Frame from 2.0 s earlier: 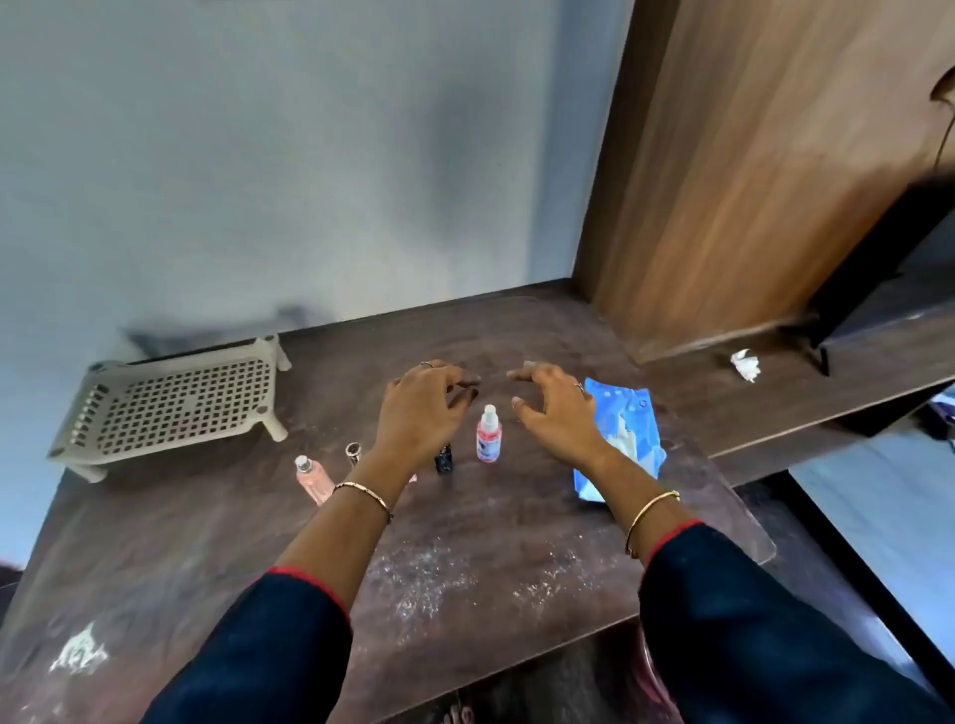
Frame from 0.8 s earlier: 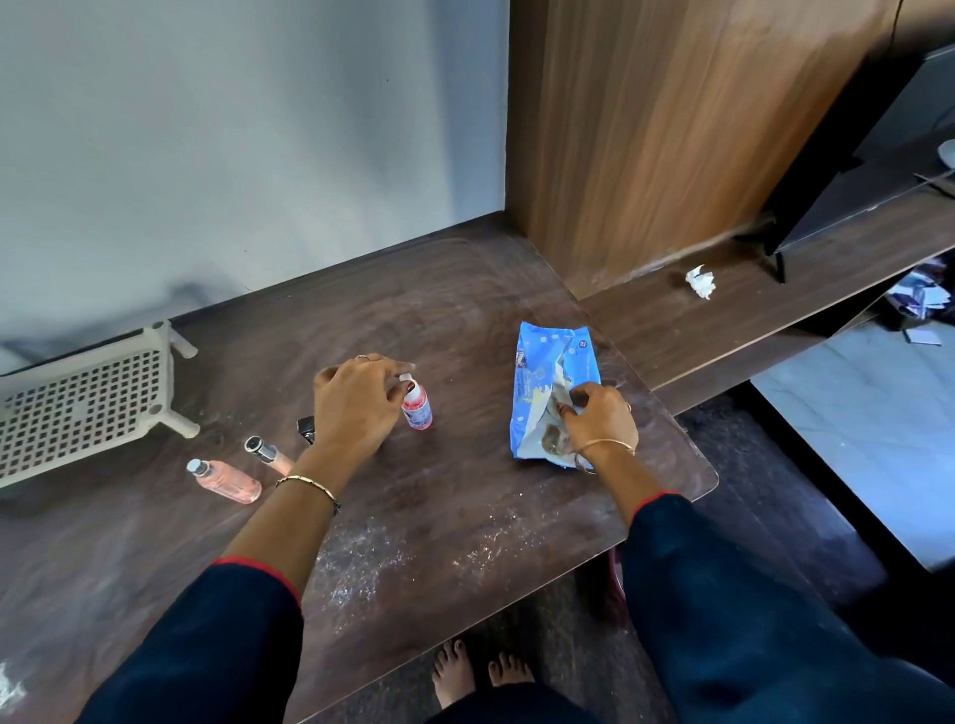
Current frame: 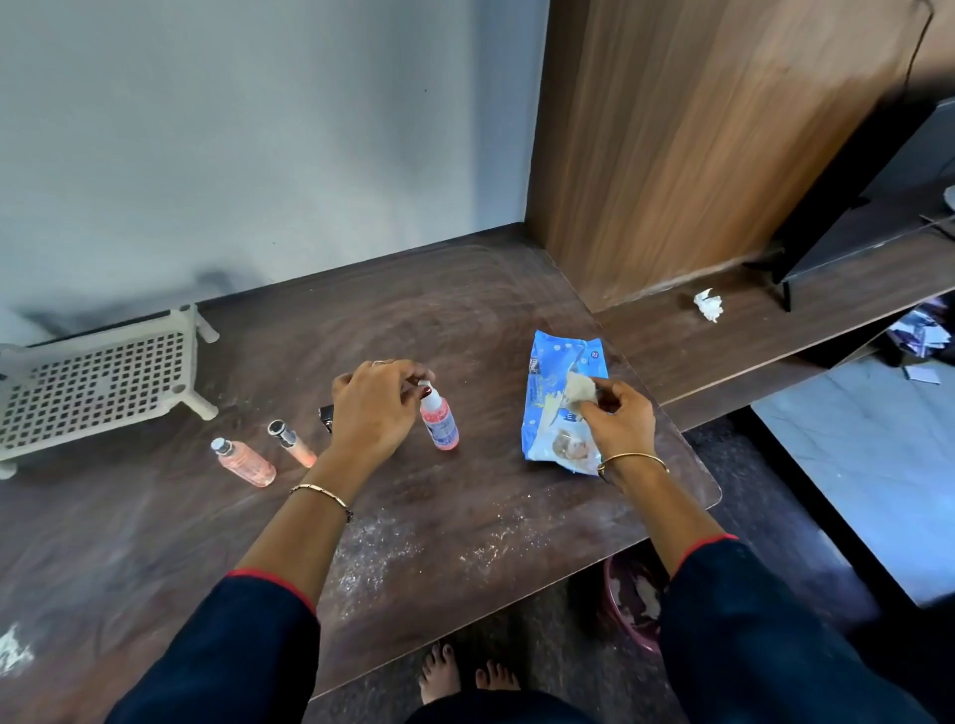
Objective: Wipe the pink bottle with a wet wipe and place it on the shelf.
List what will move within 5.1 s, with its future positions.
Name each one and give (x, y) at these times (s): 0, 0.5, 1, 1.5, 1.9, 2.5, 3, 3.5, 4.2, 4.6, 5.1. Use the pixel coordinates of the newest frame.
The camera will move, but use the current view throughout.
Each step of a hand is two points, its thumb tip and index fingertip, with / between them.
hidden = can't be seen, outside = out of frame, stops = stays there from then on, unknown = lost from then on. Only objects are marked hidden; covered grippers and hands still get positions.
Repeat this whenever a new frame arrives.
pink spray bottle with white cap: (439, 419) (429, 464) (425, 460) (426, 465) (421, 464) (421, 483) (418, 512) (409, 509) (400, 495) stops
white wet wipe: (579, 388) (462, 425) (437, 433) (423, 443) (427, 490) (417, 463) (434, 507) (406, 472) (403, 490) (409, 514) (399, 521)
left hand: (417, 380)/(430, 372) (409, 424)/(427, 419) (404, 421)/(426, 411) (412, 423)/(418, 413) (404, 424)/(413, 412) (398, 435)/(402, 428) (414, 457)/(409, 439) (400, 452)/(396, 432) (382, 444)/(378, 430) (389, 443)/(390, 441) (392, 448)/(392, 433)
right hand: (570, 405)/(579, 388) (470, 425)/(468, 420) (448, 443)/(442, 425) (443, 462)/(429, 451) (454, 494)/(428, 484) (437, 470)/(425, 467) (455, 496)/(433, 496) (413, 484)/(420, 485) (420, 487)/(412, 490) (414, 511)/(425, 508) (403, 523)/(419, 509)

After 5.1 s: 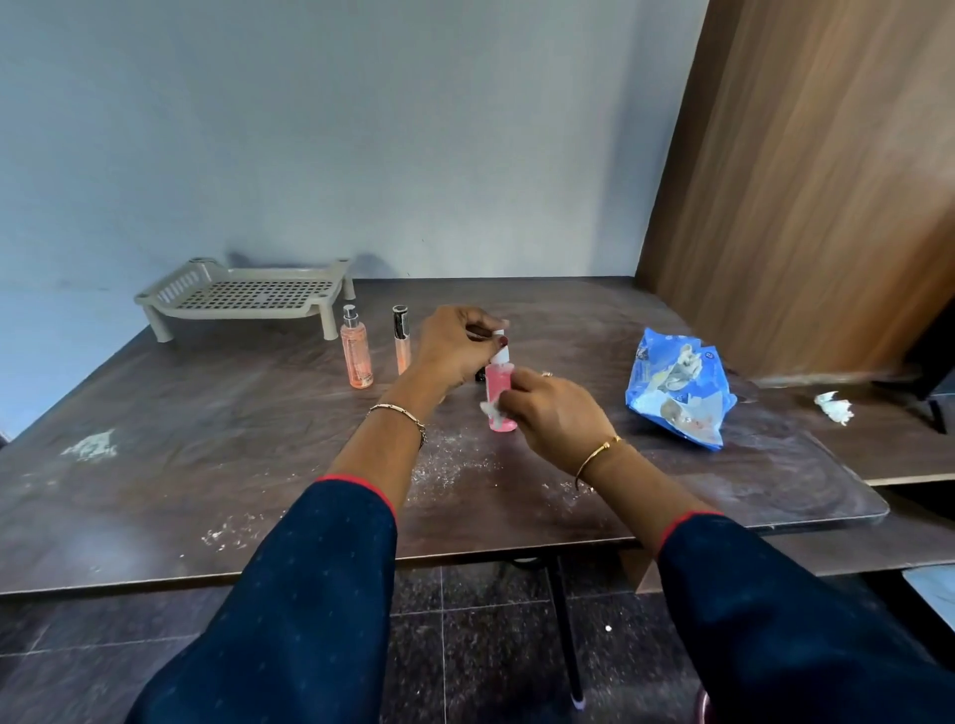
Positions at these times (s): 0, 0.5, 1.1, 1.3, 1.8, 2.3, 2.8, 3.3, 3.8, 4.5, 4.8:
pink spray bottle with white cap: (500, 388) (499, 394) (494, 395) (492, 397) (492, 397) (490, 401) (483, 400) (479, 406) (493, 431) (492, 452) (494, 449)
white wet wipe: (492, 412) (502, 369) (498, 389) (485, 394) (500, 417) (492, 444) (483, 398) (479, 384) (493, 400) (500, 421) (502, 443)
left hand: (502, 342)/(505, 329) (505, 345)/(512, 330) (505, 347)/(509, 334) (510, 348)/(504, 337) (503, 351)/(500, 341) (502, 355)/(502, 343) (486, 358)/(471, 348) (472, 361)/(471, 348) (497, 377)/(484, 364) (492, 394)/(479, 378) (491, 393)/(480, 376)
right hand: (499, 405)/(513, 414) (519, 380)/(523, 379) (518, 392)/(515, 390) (506, 396)/(504, 400) (520, 412)/(513, 408) (520, 441)/(509, 439) (509, 422)/(498, 412) (491, 393)/(487, 391) (522, 413)/(507, 404) (514, 446)/(499, 419) (522, 464)/(502, 447)

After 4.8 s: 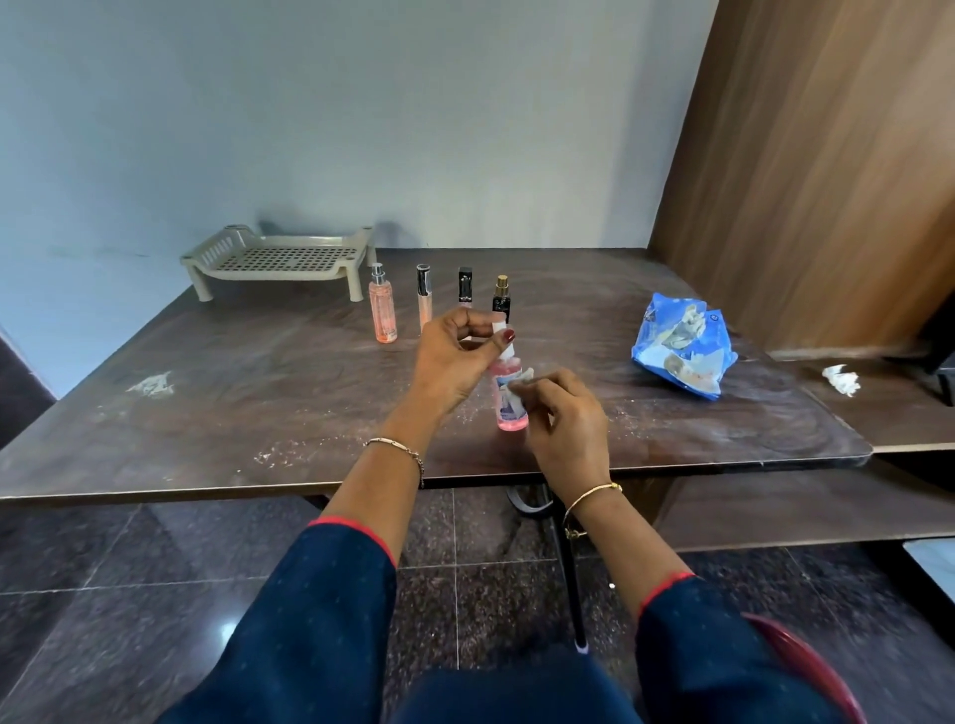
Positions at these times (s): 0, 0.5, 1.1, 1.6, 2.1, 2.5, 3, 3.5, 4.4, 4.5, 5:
pink spray bottle with white cap: (509, 388) (508, 379) (507, 385) (500, 386) (502, 388) (504, 389) (505, 388) (503, 385) (491, 383) (495, 385) (485, 389)
white wet wipe: (516, 382) (498, 427) (512, 435) (526, 374) (520, 368) (507, 364) (516, 375) (502, 438) (494, 419) (493, 423) (491, 373)
right hand: (534, 401)/(516, 385) (516, 436)/(505, 419) (534, 449)/(521, 439) (541, 389)/(527, 378) (525, 380)/(521, 363) (519, 398)/(507, 384) (528, 388)/(516, 376) (520, 436)/(510, 429) (507, 424)/(499, 417) (511, 428)/(502, 422) (504, 395)/(494, 386)

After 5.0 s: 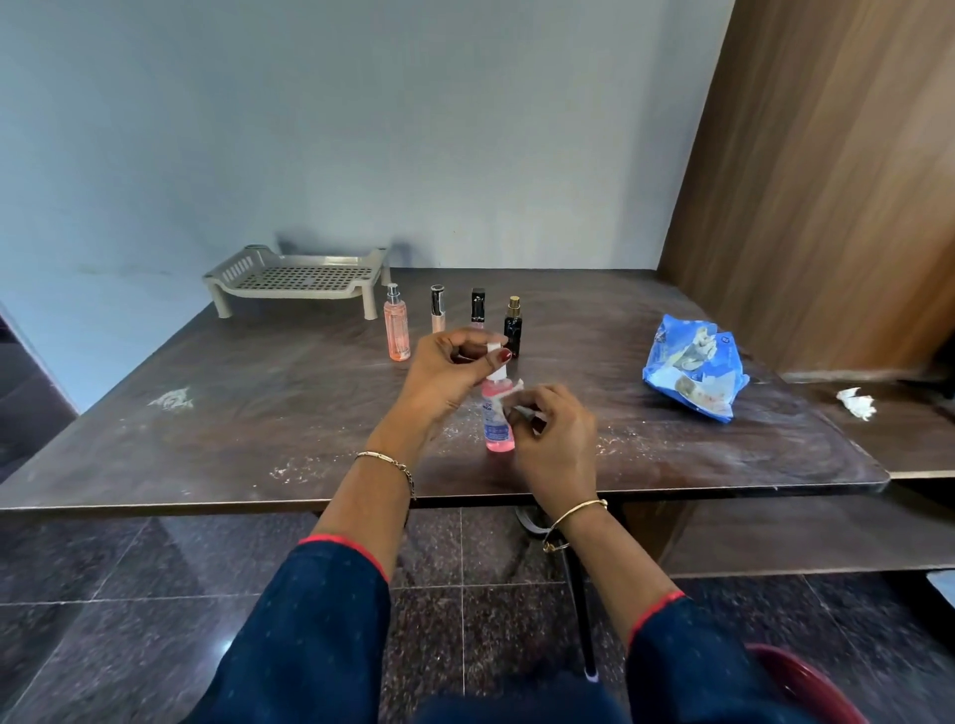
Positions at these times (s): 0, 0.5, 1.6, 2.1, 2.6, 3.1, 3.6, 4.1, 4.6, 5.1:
pink spray bottle with white cap: (497, 409) (490, 408) (475, 411) (478, 408) (470, 411) (459, 415) (446, 412) (446, 407) (457, 386) (406, 383)
white wet wipe: (503, 393) (498, 390) (476, 379) (478, 450) (468, 419) (456, 390) (460, 429) (479, 422) (494, 411) (464, 414)
left hand: (508, 358)/(507, 340) (496, 358)/(497, 339) (473, 364)/(480, 346) (487, 361)/(483, 343) (480, 361)/(477, 341) (463, 363)/(465, 345) (438, 364)/(441, 347) (425, 368)/(422, 350) (431, 344)/(425, 326) (386, 339)/(376, 327)
right hand: (515, 415)/(507, 406) (505, 404)/(497, 395) (485, 393)/(484, 385) (484, 451)/(490, 451) (471, 419)/(481, 420) (459, 389)/(468, 383) (455, 431)/(469, 423) (471, 429)/(487, 429) (489, 407)/(500, 418) (462, 406)/(468, 407)

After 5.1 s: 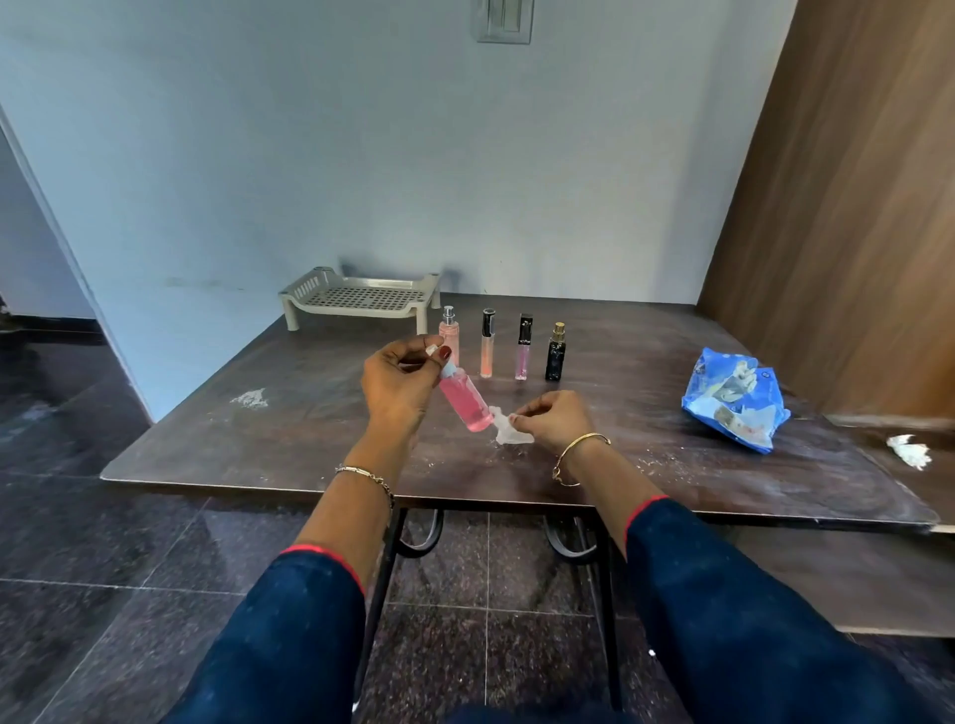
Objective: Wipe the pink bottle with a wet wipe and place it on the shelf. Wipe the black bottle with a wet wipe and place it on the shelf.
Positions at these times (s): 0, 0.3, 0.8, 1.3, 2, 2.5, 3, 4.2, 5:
pink spray bottle with white cap: (463, 394) (438, 377) (405, 271) (396, 272) (401, 285) stops
white wet wipe: (509, 428) (513, 415) (513, 415) (513, 415) (513, 415) (513, 415) (513, 415) (501, 424) (550, 384)
black bottle with gold cap: (555, 355) (555, 355) (555, 355) (555, 355) (555, 355) (555, 355) (555, 355) (539, 347) (526, 404)
left hand: (447, 354)/(438, 343) (432, 333)/(421, 324) (406, 228)/(394, 218) (395, 234)/(391, 230) (407, 249)/(394, 235) (481, 254)/(480, 242) (558, 312)/(564, 307) (540, 303)/(543, 305) (535, 363)/(536, 357)
right hand: (509, 421)/(515, 421) (522, 386)/(517, 390) (465, 257)/(456, 268) (448, 270)/(434, 271) (463, 273)/(451, 275) (540, 279)/(527, 273) (567, 381)/(561, 373) (505, 419)/(503, 397) (558, 393)/(552, 381)

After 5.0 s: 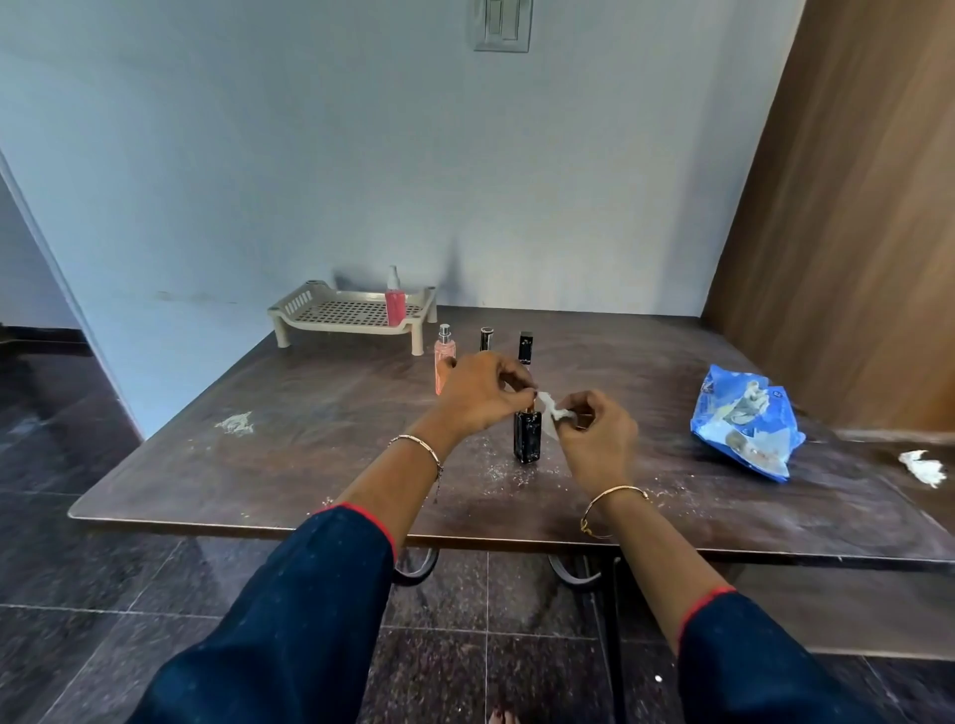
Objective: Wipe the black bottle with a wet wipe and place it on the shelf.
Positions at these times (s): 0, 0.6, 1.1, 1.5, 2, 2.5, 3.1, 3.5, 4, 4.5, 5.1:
white wet wipe: (552, 409) (529, 409) (533, 419) (530, 460) (526, 458) (529, 462) (566, 425) (584, 438) (583, 460) (584, 458) (582, 466)
black bottle with gold cap: (527, 431) (524, 437) (524, 439) (526, 435) (526, 432) (526, 435) (526, 436) (555, 456) (569, 479) stops
left hand: (536, 388)/(537, 381) (532, 400)/(529, 393) (538, 406)/(536, 397) (536, 408)/(531, 397) (538, 406)/(532, 397) (539, 407)/(531, 397) (536, 409)/(536, 397) (558, 424)/(566, 411) (586, 443)/(579, 434) (586, 445)/(583, 438) (587, 449)/(584, 440)
right hand: (560, 419)/(554, 407) (528, 423)/(530, 416) (527, 433)/(542, 428) (526, 459)/(538, 459) (516, 453)/(538, 451) (526, 460)/(546, 459) (569, 425)/(576, 428) (589, 444)/(599, 431) (594, 480)/(585, 467) (603, 479)/(590, 465) (594, 489)/(586, 474)

